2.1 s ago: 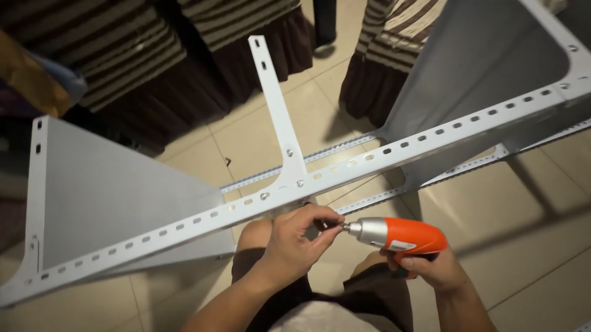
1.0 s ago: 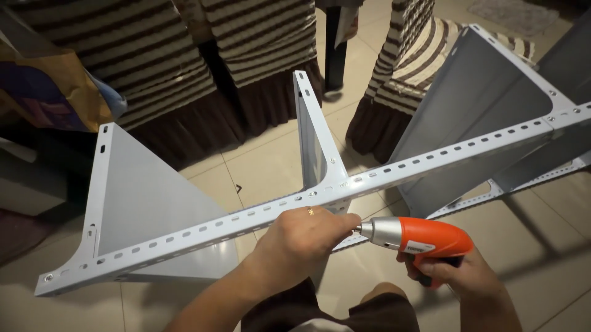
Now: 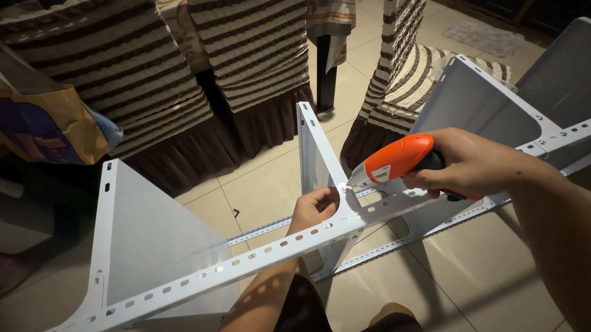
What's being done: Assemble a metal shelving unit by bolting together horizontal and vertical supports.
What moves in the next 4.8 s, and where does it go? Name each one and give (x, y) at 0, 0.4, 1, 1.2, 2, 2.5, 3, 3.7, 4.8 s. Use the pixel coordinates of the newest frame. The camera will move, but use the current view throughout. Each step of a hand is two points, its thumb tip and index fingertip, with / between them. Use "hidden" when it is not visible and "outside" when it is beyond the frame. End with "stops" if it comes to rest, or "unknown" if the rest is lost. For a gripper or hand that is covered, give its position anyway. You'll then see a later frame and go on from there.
orange cordless screwdriver: (397, 160) (392, 162) (356, 156) (360, 156) (396, 157) (415, 144) (399, 114) outside (424, 38)
left hand: (337, 204)/(342, 196) (342, 199)/(345, 194) (344, 200)/(347, 197) (343, 200)/(347, 197) (341, 211)/(347, 202) outside/(358, 327) (330, 215)/(324, 191) (512, 35)/(494, 40) (447, 57)/(427, 59)
right hand: (410, 181)/(400, 170) (398, 185)/(396, 177) (376, 178)/(369, 166) (382, 179)/(371, 168) (420, 177)/(384, 146) (433, 168)/(411, 148) (403, 140)/(381, 152) outside/(507, 13) (482, 77)/(475, 77)

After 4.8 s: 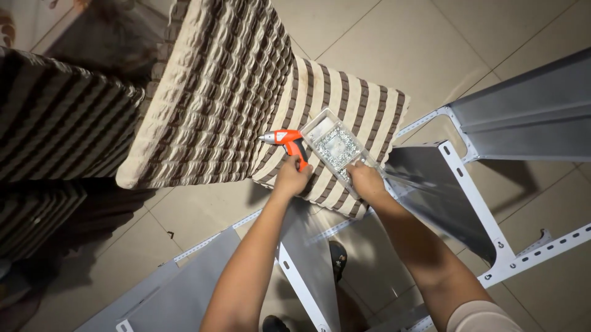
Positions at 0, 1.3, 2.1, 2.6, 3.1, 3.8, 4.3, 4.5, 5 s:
handful of small bolts and nuts: hidden (317, 190) (315, 201) (313, 197) (315, 193) (313, 197) (314, 196) (312, 198) (303, 206)
left hand: (311, 168)/(298, 157) (308, 176)/(324, 173) (307, 188)/(319, 185) (290, 184)/(318, 176) (300, 180)/(321, 171) (295, 185)/(322, 171) (295, 184)/(320, 170) (300, 184)/(318, 172) (294, 195)/(310, 184)
right hand: (355, 176)/(350, 172) (348, 153)/(347, 145) (333, 152)/(329, 148) (337, 155)/(338, 149) (338, 182)/(336, 176) (347, 174)/(345, 172) (343, 173)/(345, 167) (331, 175)/(331, 166) (326, 152)/(323, 148)

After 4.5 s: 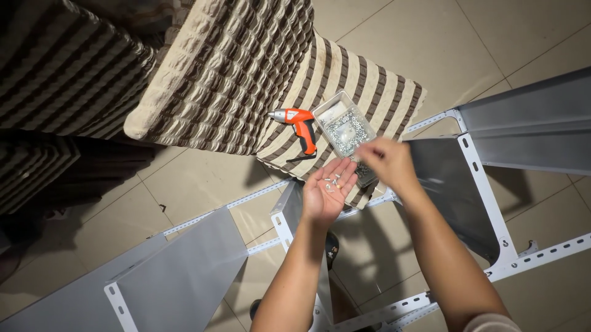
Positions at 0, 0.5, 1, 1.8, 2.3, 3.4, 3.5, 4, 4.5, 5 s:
handful of small bolts and nuts: (332, 184) (322, 191) (320, 198) (325, 193) (268, 291) outside outside hidden hidden hidden
left hand: (320, 169)/(340, 158) (313, 180)/(330, 170) (311, 184)/(327, 175) (308, 178)/(332, 168) (217, 265)/(281, 245) outside outside outside outside outside
right hand: (355, 161)/(356, 152) (343, 140)/(340, 136) (347, 145)/(347, 140) (364, 151)/(363, 136) (286, 317)/(277, 307) outside outside outside outside outside

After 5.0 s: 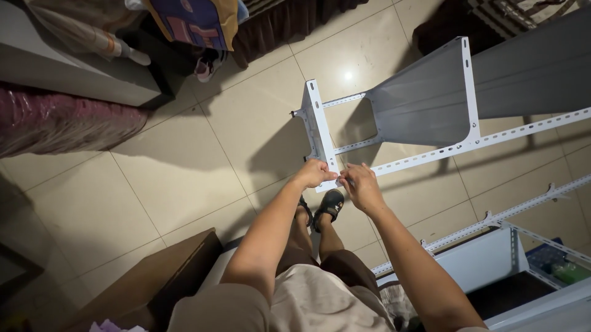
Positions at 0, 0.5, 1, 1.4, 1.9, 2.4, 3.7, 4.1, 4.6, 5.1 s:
handful of small bolts and nuts: hidden hidden (301, 182) (312, 185) (310, 184) (308, 184) (297, 203) hidden hidden hidden
left hand: (337, 177)/(328, 179) (335, 174)/(333, 176) (304, 165)/(312, 172) (298, 163)/(329, 166) (303, 163)/(333, 168) (307, 173)/(312, 168) (280, 179)/(316, 187) (289, 193)/(317, 208) (302, 187)/(322, 198) (314, 185)/(314, 177)
right hand: (341, 181)/(343, 177) (338, 180)/(343, 176) (341, 173)/(341, 170) (318, 194)/(317, 183) (318, 196)/(314, 189) (333, 171)/(335, 166) (302, 210)/(304, 198) (296, 217)/(301, 214) (309, 205)/(312, 204) (324, 187)/(325, 184)

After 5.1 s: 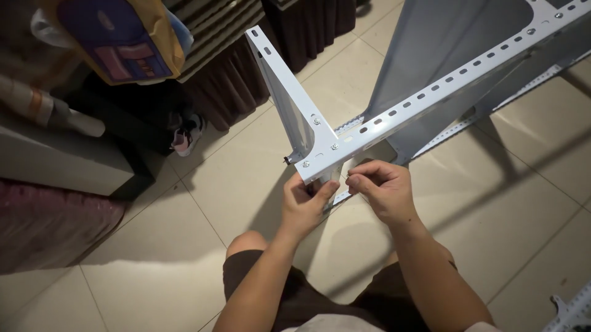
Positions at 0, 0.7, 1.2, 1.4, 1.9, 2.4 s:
small silver bolt: (348, 175) (356, 164) (353, 165) (351, 166) (360, 167) hidden
left hand: (335, 185)/(330, 174) (343, 166)/(342, 162) (343, 171)/(345, 164) (343, 173)/(344, 166) (328, 199)/(332, 188) (334, 198)/(348, 188)
right hand: (354, 181)/(353, 176) (361, 168)/(361, 160) (357, 168)/(359, 162) (358, 166)/(364, 161) (365, 167)/(368, 163) (351, 221)/(349, 209)

